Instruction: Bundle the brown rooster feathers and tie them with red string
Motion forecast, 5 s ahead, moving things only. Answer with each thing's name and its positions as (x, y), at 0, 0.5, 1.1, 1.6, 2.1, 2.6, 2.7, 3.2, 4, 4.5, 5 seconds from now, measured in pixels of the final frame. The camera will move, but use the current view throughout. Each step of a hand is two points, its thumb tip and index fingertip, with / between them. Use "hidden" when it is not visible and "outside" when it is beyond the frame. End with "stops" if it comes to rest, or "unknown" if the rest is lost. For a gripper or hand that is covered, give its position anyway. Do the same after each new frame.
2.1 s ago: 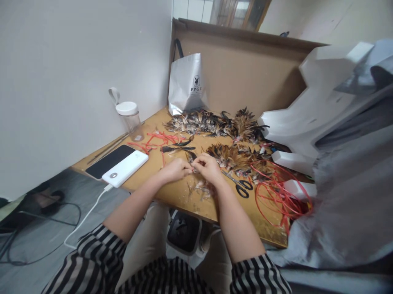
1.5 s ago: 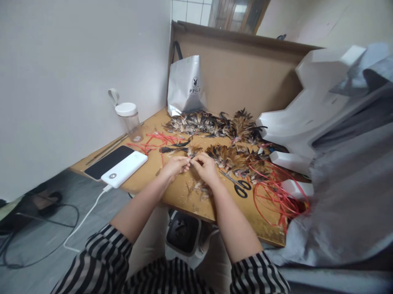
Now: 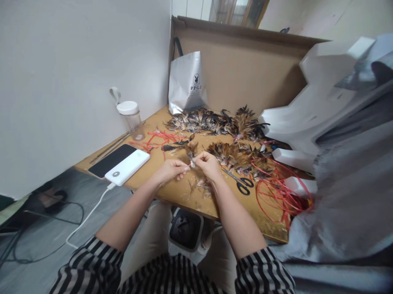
brown rooster feather bundle: (191, 154) (190, 155) (185, 161) (185, 161) (184, 161) (184, 161) (185, 160) (184, 161) (185, 160) (184, 163) (184, 163)
left hand: (190, 168)/(189, 169) (188, 162)/(190, 163) (187, 172)/(186, 171) (187, 173)/(187, 171) (187, 173)/(184, 172) (186, 174)/(184, 173) (186, 174)/(184, 173) (186, 175)/(185, 174) (186, 176)/(185, 173) (182, 171)/(185, 171) (182, 171)/(184, 172)
right hand: (193, 159)/(196, 161) (191, 162)/(193, 164) (189, 169)/(189, 171) (185, 170)/(187, 173) (188, 170)/(185, 167) (188, 172)/(186, 171) (187, 172)/(185, 171) (187, 172)/(185, 173) (188, 171)/(183, 171) (187, 172)/(187, 175) (188, 171)/(185, 172)

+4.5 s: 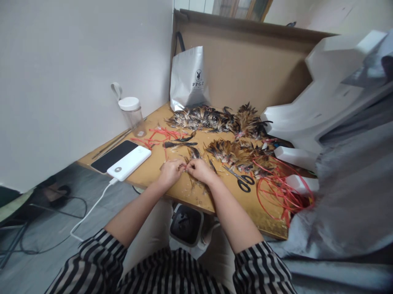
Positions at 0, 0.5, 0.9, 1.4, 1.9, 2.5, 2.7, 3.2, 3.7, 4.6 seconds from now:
brown rooster feather bundle: (185, 160) (185, 159) (185, 159) (184, 160) (185, 161) (185, 162) (186, 162) (186, 160) (195, 145) (207, 142)
left hand: (183, 167)/(186, 168) (183, 167)/(185, 169) (183, 167)/(185, 168) (182, 167)/(184, 168) (182, 167)/(184, 169) (178, 169)/(181, 171) (179, 169)/(181, 170) (190, 167)/(184, 165) (196, 148)/(194, 149) (207, 149)/(203, 147)
right hand: (188, 169)/(188, 172) (189, 168)/(186, 169) (188, 168)/(185, 168) (190, 167)/(187, 166) (190, 167)/(188, 168) (192, 168)/(191, 168) (192, 166)/(191, 168) (192, 163)/(190, 164) (199, 152)/(196, 149) (207, 148)/(207, 150)

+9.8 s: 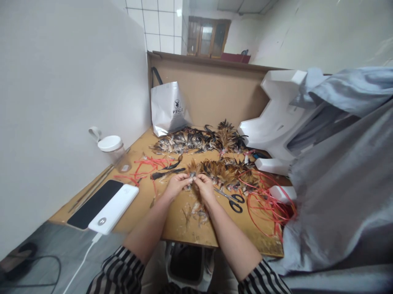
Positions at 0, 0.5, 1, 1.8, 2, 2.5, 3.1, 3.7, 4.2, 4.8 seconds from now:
brown rooster feather bundle: (193, 171) (194, 171) (204, 169) (206, 171) (206, 171) (204, 170) (204, 170) hidden hidden hidden
small dark feather tuft: hidden hidden (186, 184) (186, 184) (186, 184) (186, 184) (186, 184) (183, 184) (192, 174) (189, 176)
left hand: (192, 180)/(191, 180) (192, 180)/(191, 181) (187, 174)/(187, 177) (185, 173)/(186, 177) (185, 173)/(186, 177) (185, 173)/(185, 176) (178, 170)/(180, 173) (175, 170)/(177, 173) (182, 178)/(182, 180) (187, 186)/(187, 181)
right hand: (194, 177)/(196, 180) (194, 178)/(197, 180) (209, 172)/(210, 178) (211, 177)/(210, 180) (212, 174)/(213, 174) (206, 176)/(205, 172) (207, 175)/(206, 172) (191, 185)/(190, 187) (192, 180)/(195, 182) (189, 181)/(192, 182)

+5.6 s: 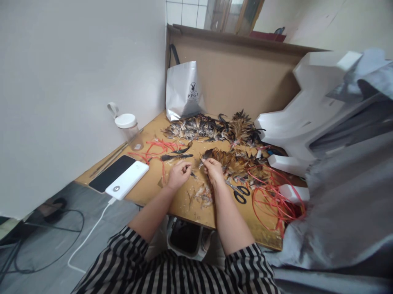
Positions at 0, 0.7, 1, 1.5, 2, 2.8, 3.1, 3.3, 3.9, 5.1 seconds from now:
small dark feather tuft: (206, 157) (199, 159) (198, 159) (198, 159) (208, 157) (199, 158) (199, 159) (199, 161) (199, 162) (193, 158)
left hand: (190, 168)/(193, 166) (193, 169)/(193, 167) (193, 170)/(193, 164) (191, 169)/(193, 168) (184, 160)/(184, 160) (192, 168)/(192, 166) (192, 167)/(192, 167) (189, 165)/(189, 165) (190, 167)/(192, 168) (187, 163)/(188, 163)
right hand: (203, 159)/(206, 165) (196, 161)/(199, 166) (197, 161)/(199, 166) (196, 162)/(199, 167) (207, 156)/(210, 161) (194, 164)/(196, 166) (194, 164)/(195, 164) (193, 163)/(194, 165) (193, 164)/(196, 169) (196, 160)/(196, 162)

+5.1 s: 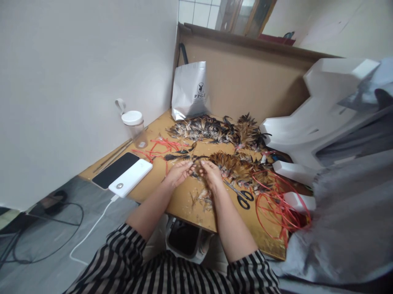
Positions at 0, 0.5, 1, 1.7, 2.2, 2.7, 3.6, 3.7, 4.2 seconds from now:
small dark feather tuft: (200, 160) (203, 161) (202, 159) (200, 160) (203, 160) (202, 159) (165, 146) stops
left hand: (192, 164)/(193, 164) (198, 169)/(198, 170) (196, 168)/(197, 169) (198, 170)/(197, 172) (198, 170)/(198, 171) (198, 169)/(198, 171) (168, 155)/(166, 156) stops
right hand: (202, 162)/(200, 164) (200, 165)/(203, 169) (200, 165)/(201, 170) (198, 167)/(201, 169) (199, 165)/(202, 169) (199, 165)/(201, 169) (188, 164)/(186, 164) (184, 162)/(182, 162) (185, 158)/(185, 158)

